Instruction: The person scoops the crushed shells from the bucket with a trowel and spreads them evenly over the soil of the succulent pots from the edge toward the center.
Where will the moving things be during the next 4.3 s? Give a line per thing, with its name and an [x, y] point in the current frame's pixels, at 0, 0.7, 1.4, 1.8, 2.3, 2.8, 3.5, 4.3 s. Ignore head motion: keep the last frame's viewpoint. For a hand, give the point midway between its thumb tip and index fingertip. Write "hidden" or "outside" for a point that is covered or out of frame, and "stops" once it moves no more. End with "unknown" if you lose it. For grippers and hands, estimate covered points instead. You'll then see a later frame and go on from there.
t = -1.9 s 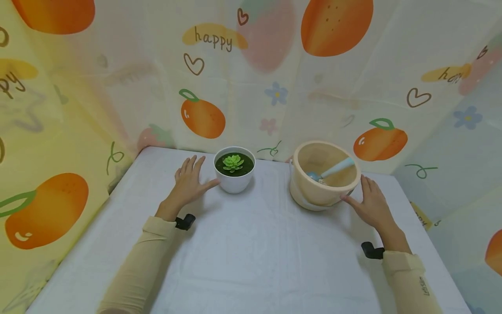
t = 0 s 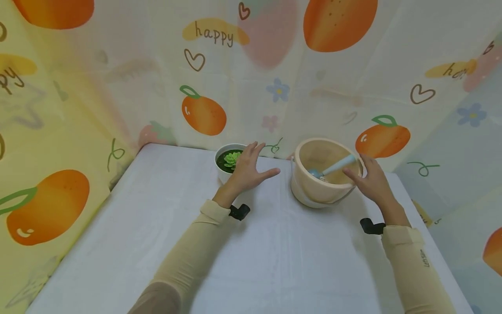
left hand: [267, 157] [285, 164] [293, 166] [298, 162] stops

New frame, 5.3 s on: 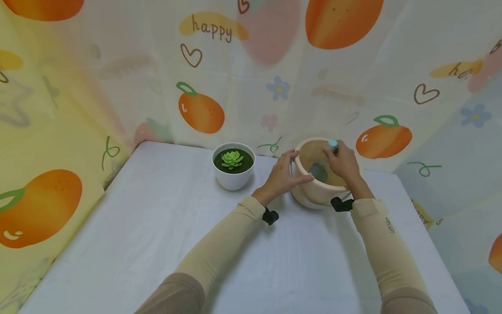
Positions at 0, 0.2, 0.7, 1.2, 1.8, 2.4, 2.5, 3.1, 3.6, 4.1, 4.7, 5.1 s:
light blue trowel: [323, 163] [322, 164] [322, 165] [322, 163] [324, 164] [325, 163] [327, 162] [330, 160] [335, 159] [337, 159] [340, 157] [344, 156]
right hand: [323, 148] [322, 148] [321, 148] [322, 148] [322, 151] [327, 148] [328, 147] [340, 142] [347, 142] [353, 142] [360, 141] [365, 141]

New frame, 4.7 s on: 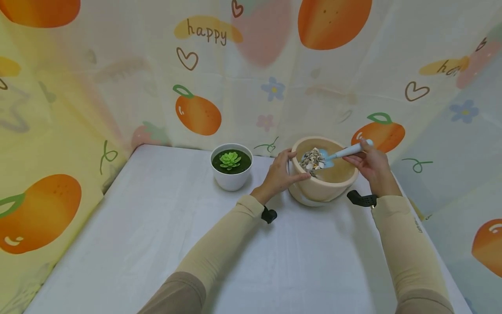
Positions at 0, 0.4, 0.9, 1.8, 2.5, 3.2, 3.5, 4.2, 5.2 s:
light blue trowel: [336, 154] [340, 153] [343, 154] [344, 155] [344, 155] [341, 153] [338, 152] [331, 149] [320, 147]
right hand: [354, 139] [359, 138] [364, 140] [366, 142] [366, 142] [365, 140] [363, 139] [354, 136] [342, 134]

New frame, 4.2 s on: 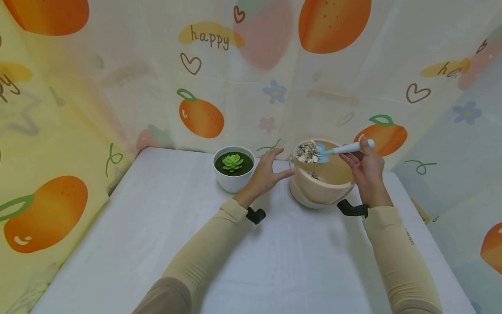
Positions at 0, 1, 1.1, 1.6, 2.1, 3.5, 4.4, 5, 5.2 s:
light blue trowel: [333, 151] [321, 148] [319, 148] [309, 146] [300, 146] [280, 147] [268, 149] [263, 150] [260, 151]
left hand: [284, 159] [272, 155] [270, 155] [260, 153] [250, 151] [234, 153] [226, 157] [223, 158] [222, 159]
right hand: [355, 138] [343, 136] [340, 136] [330, 134] [321, 134] [300, 134] [288, 135] [282, 136] [279, 138]

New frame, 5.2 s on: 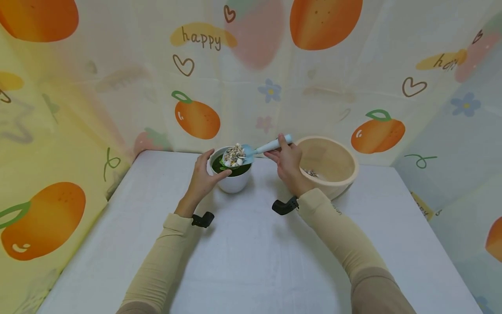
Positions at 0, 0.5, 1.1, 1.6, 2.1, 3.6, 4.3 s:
light blue trowel: [256, 151] [253, 150] [251, 150] [250, 151] [247, 151] [243, 149] [243, 149]
right hand: [274, 137] [269, 136] [264, 136] [261, 137] [258, 138] [249, 136] [251, 136]

